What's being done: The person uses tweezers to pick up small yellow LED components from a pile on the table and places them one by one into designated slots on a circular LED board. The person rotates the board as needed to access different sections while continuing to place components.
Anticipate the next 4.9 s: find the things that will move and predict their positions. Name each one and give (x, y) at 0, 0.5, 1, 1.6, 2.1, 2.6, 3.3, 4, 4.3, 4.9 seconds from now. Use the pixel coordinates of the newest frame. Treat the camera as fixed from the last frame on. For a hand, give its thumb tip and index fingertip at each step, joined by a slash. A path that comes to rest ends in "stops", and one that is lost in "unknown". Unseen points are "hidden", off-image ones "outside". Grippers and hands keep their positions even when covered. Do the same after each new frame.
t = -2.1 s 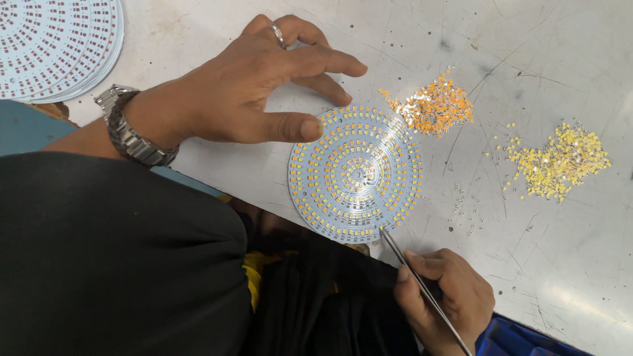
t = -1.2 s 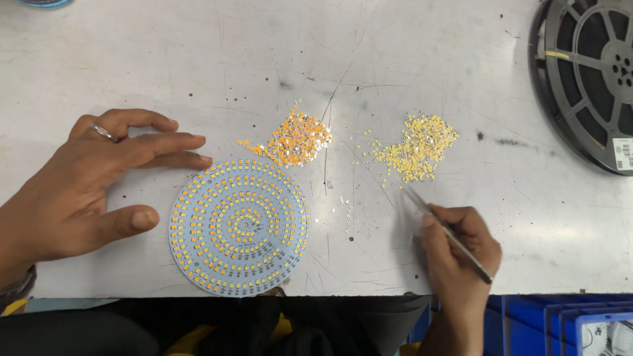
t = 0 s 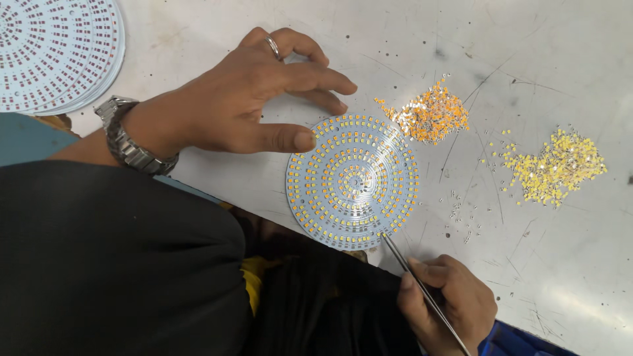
metal tweezers: (425, 293) (461, 308) (523, 274) (524, 272) (432, 298) (461, 302) (507, 250) (546, 197) (481, 177) outside
round LED board with yellow and orange chips: (352, 182) (352, 182) (352, 182) (352, 182) (352, 182) (352, 182) (348, 167) (352, 133) stops
left hand: (315, 155)/(350, 88) (294, 154)/(335, 91) (269, 160)/(309, 96) (277, 161)/(316, 98) (308, 156)/(343, 93) (315, 156)/(347, 93) (338, 100)/(356, 51) (320, 63)/(334, 33) (318, 43)/(334, 21) (324, 23)/(337, 13)
right hand: (403, 273)/(416, 268) (433, 273)/(444, 269) (509, 247)/(512, 245) (509, 249)/(512, 245) (404, 269)/(419, 267) (432, 275)/(441, 271) (520, 256)/(498, 264) (541, 177)/(515, 151) (476, 162)/(455, 138) (625, 85)/(598, 74)

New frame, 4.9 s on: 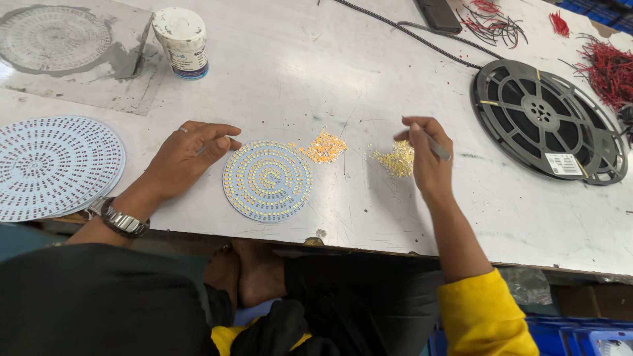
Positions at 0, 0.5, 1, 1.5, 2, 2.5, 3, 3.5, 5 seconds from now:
metal tweezers: (432, 144) (423, 176) (411, 177) (412, 179) (410, 176) (409, 177) (403, 176) (406, 174) (383, 146)
left hand: (235, 139)/(242, 132) (226, 152)/(234, 141) (222, 156)/(231, 146) (224, 152)/(232, 144) (224, 153)/(233, 146) (223, 152)/(231, 145) (223, 151)/(232, 147) (224, 151)/(232, 147) (233, 147)/(240, 145)
right hand: (414, 126)/(402, 124) (405, 159)/(396, 156) (400, 174)/(388, 168) (401, 172)/(391, 166) (399, 173)/(385, 170) (401, 173)/(389, 168) (394, 174)/(382, 170) (396, 172)/(385, 168) (364, 157)/(368, 144)

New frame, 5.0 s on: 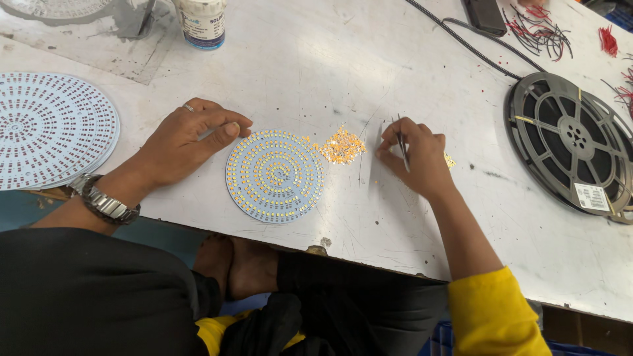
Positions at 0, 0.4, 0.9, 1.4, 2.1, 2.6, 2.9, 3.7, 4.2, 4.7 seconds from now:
metal tweezers: (404, 146) (398, 144) (425, 165) (393, 181) (379, 137) (364, 92) (372, 94) (411, 200) (414, 244) (389, 196)
round LED board with yellow and orange chips: (274, 176) (274, 176) (274, 176) (274, 176) (274, 176) (274, 176) (274, 176) (274, 176) (274, 176) (234, 177)
left hand: (247, 128)/(254, 125) (250, 129)/(258, 126) (250, 130)/(259, 129) (242, 126)/(251, 124) outside outside (238, 30)/(255, 42) (299, 78)/(296, 113) (298, 92)/(297, 120) (237, 89)/(241, 109)
right hand: (381, 155)/(388, 142) (397, 148)/(390, 141) (418, 156)/(404, 152) (367, 179)/(397, 159) (395, 169)/(404, 150) (367, 36)/(353, 38) (359, 42)/(335, 56) (406, 186)/(397, 185) (425, 243)/(414, 229) (394, 189)/(385, 179)

